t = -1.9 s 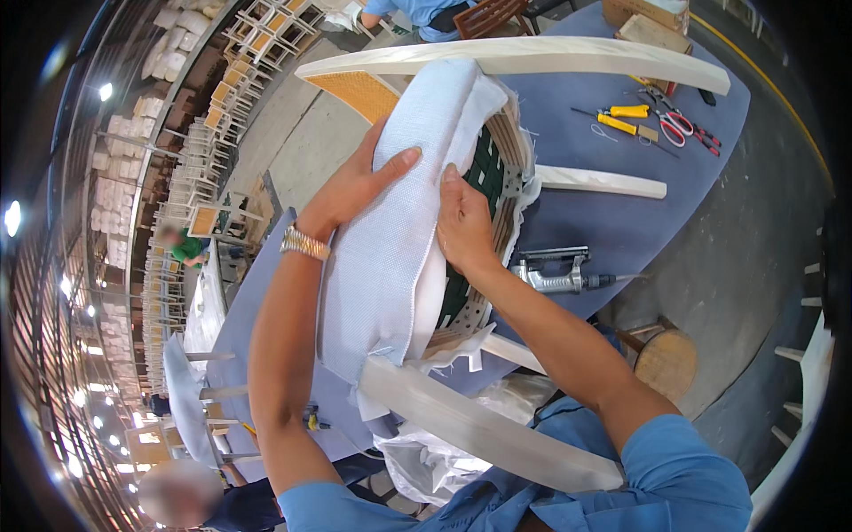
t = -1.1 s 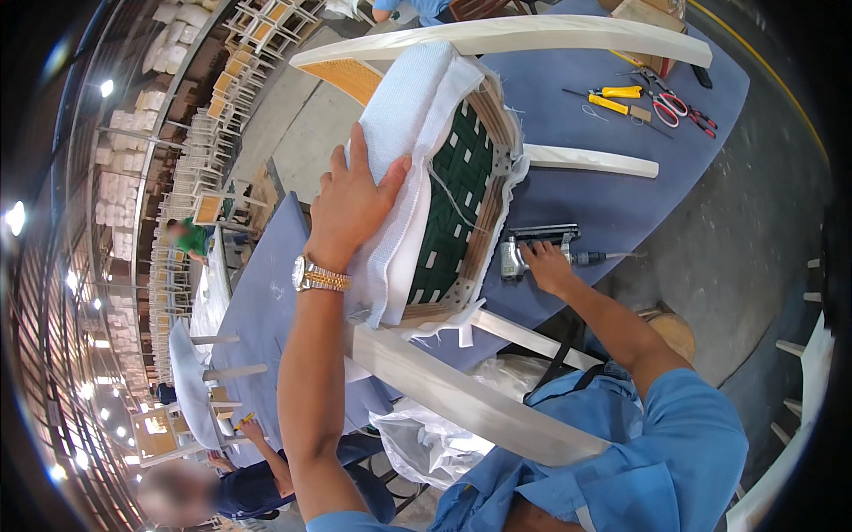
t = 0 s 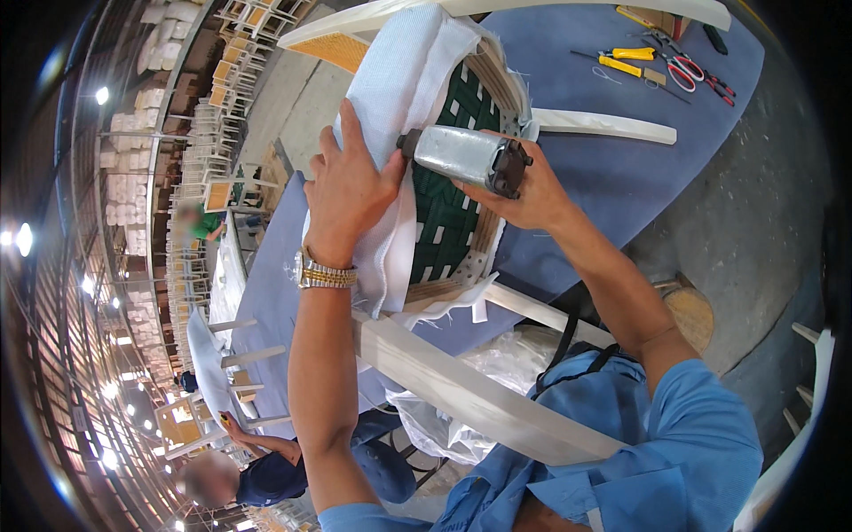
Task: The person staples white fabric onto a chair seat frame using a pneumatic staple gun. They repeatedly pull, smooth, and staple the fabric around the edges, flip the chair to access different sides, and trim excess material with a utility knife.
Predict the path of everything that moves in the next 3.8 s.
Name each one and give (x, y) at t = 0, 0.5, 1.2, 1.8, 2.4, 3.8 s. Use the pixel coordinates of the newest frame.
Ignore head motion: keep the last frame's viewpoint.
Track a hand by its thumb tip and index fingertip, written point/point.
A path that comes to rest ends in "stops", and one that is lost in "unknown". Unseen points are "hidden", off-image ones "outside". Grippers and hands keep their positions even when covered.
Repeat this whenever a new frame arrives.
silver pneumatic staple gun: (466, 157) (456, 186) (496, 188) (453, 209) (440, 225) (441, 250)
left hand: (395, 158)/(341, 103) (399, 190)/(370, 99) (373, 171)/(329, 132) (384, 194)/(330, 137) (384, 210)/(341, 130) (376, 232)/(318, 162)
right hand: (459, 192)/(470, 151) (454, 213)/(454, 183) (478, 217)/(484, 182) (459, 241)/(450, 200) (457, 257)/(440, 212) (457, 282)/(437, 233)

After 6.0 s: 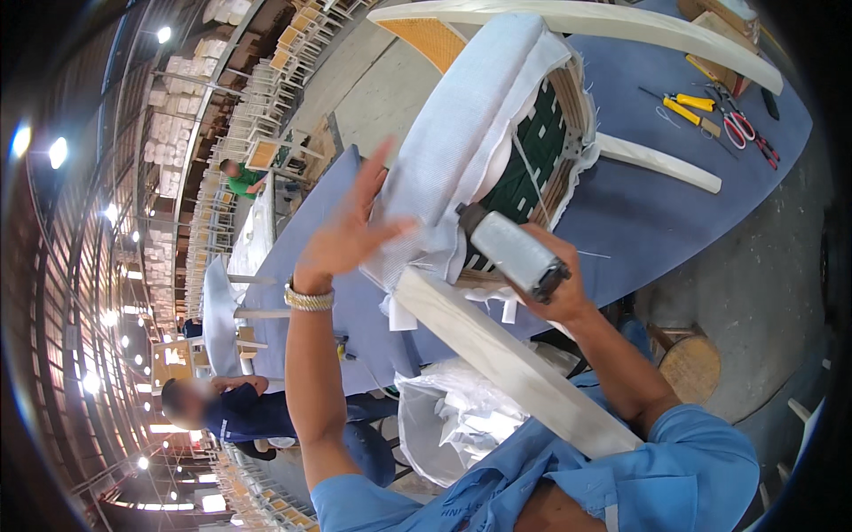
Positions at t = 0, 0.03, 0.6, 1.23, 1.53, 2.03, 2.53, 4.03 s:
silver pneumatic staple gun: (513, 251) (515, 250) (491, 273) (497, 279) (482, 280) (485, 286) (581, 255) (622, 221)
left hand: (419, 231)/(396, 150) (410, 225)/(383, 152) (425, 241)/(381, 159) (419, 244)/(382, 165) (421, 249)/(386, 165) (386, 204)/(385, 167) (353, 127)/(348, 104) (524, 303)/(522, 278)
right hand: (501, 285)/(501, 242) (504, 281)/(506, 243) (492, 297)/(481, 245) (495, 305)/(484, 253) (486, 307)/(473, 253) (483, 314)/(473, 259) (556, 278)/(559, 259) (629, 240)/(611, 218)

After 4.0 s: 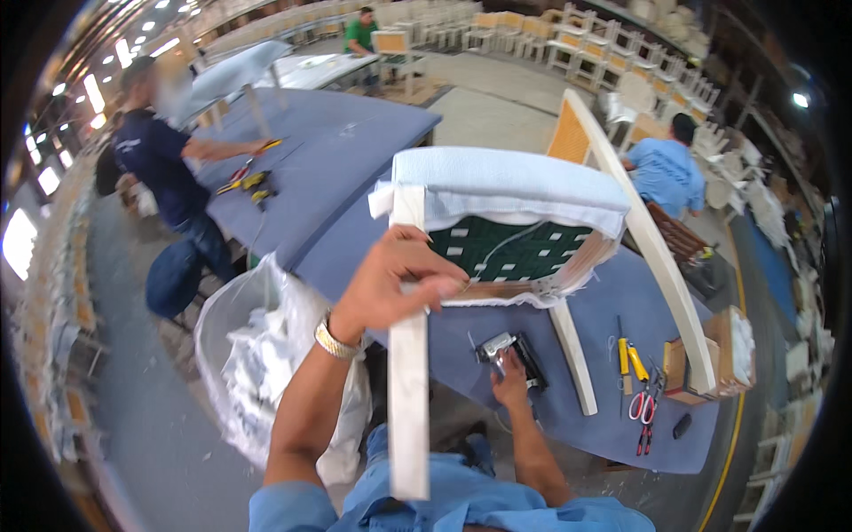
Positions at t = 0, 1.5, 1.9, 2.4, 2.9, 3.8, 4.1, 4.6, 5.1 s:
left hand: (452, 286)/(457, 280) (405, 205)/(362, 175) (428, 213)/(379, 167) (450, 211)/(400, 165) (441, 218)/(397, 171) (442, 213)/(396, 167) (435, 210)/(396, 162) (441, 170)/(418, 114) (613, 223)/(584, 185)
right hand: (497, 372)/(504, 347) (612, 195)/(608, 193) (625, 222)/(615, 211) (653, 189)/(644, 160) (456, 179)/(424, 138) (534, 160)/(502, 130) (522, 197)/(491, 152) (621, 175)/(611, 146) (623, 159)/(610, 143)

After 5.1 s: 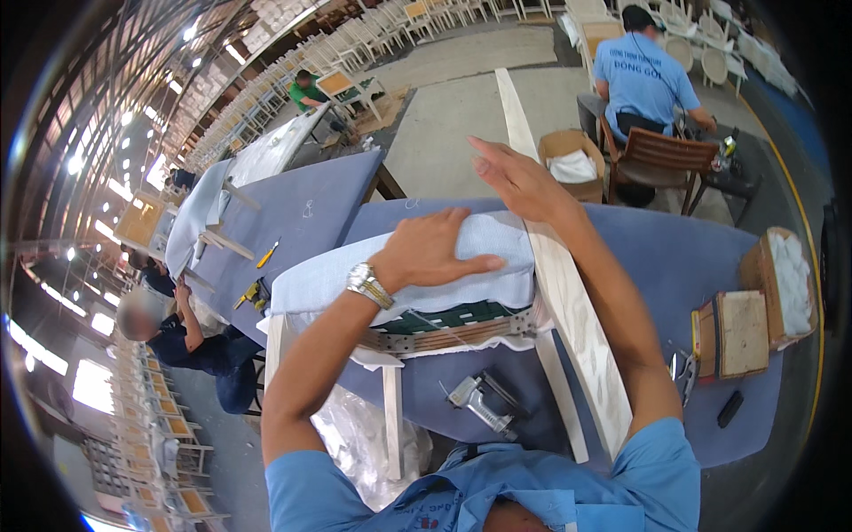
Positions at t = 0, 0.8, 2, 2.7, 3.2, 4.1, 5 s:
left hand: (496, 262)/(463, 215) (374, 308)/(340, 245) (334, 327)/(304, 259) (491, 296)/(463, 210) (406, 308)/(374, 239) (406, 298)/(369, 252) (414, 183)/(430, 154)
right hand: (481, 164)/(475, 139) (449, 181)/(442, 154) (381, 190)/(376, 172) (477, 163)/(470, 139) (454, 214)/(447, 204) (417, 337)/(383, 272) (487, 424)/(493, 403)

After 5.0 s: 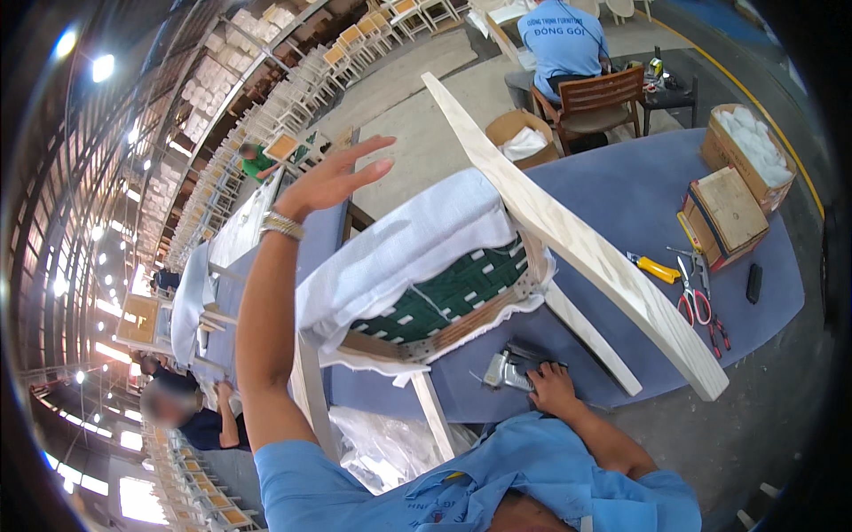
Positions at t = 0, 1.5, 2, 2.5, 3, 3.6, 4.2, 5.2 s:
silver pneumatic staple gun: (519, 370) (478, 295) (498, 285) (509, 288) (496, 302) (452, 321) (479, 313) (425, 335)
left hand: (383, 169)/(390, 147) (496, 211)/(463, 159) (479, 243)/(473, 184) (422, 187)/(441, 203) (444, 238)/(443, 189) (448, 236)/(446, 188) (411, 273)/(408, 204) (393, 291)/(403, 213)
right hand: (532, 395)/(530, 373) (474, 324)/(485, 287) (482, 315)/(499, 276) (484, 312)/(503, 285) (476, 322)/(484, 296) (447, 342)/(455, 308) (455, 337)/(462, 310) (414, 361)/(421, 316)

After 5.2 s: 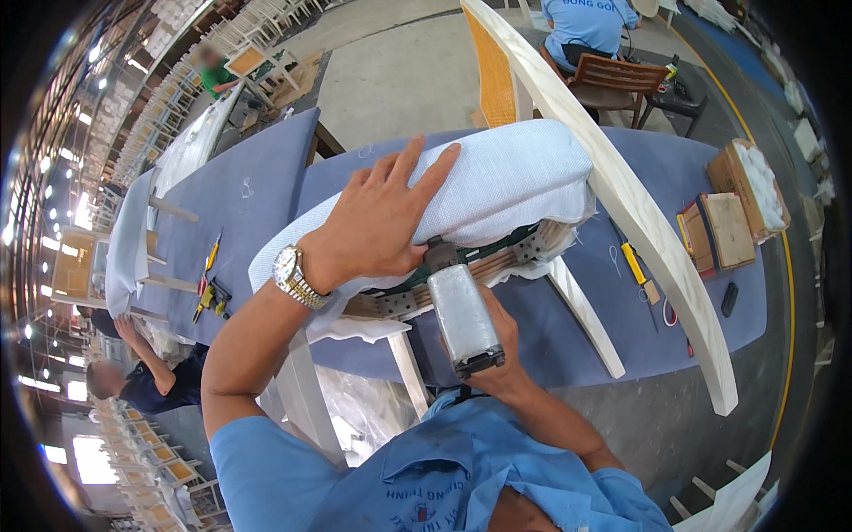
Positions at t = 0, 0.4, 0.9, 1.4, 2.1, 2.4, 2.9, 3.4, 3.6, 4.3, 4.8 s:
silver pneumatic staple gun: (461, 310) (541, 294) (512, 334) (514, 350) (514, 350) (514, 350) (514, 350) (512, 342) (503, 344) (516, 416) (506, 416)
left hand: (408, 244)/(450, 145) (431, 336)/(469, 215) (353, 203)/(337, 166) (387, 334)/(346, 258) (315, 404)/(294, 367) (321, 409)/(291, 366) (377, 393)/(342, 348) (351, 385)/(337, 347) (307, 402)/(305, 368) (373, 434)/(387, 408) (361, 163)/(364, 145)
right hand: (435, 339)/(452, 284) (496, 317)/(503, 284) (500, 349)/(505, 321) (483, 312)/(468, 284) (672, 336)/(653, 321) (765, 363)/(766, 341) (664, 263)/(658, 250) (525, 349)/(517, 323) (512, 357)/(507, 330) (513, 412)/(525, 402) (502, 412)/(517, 398)

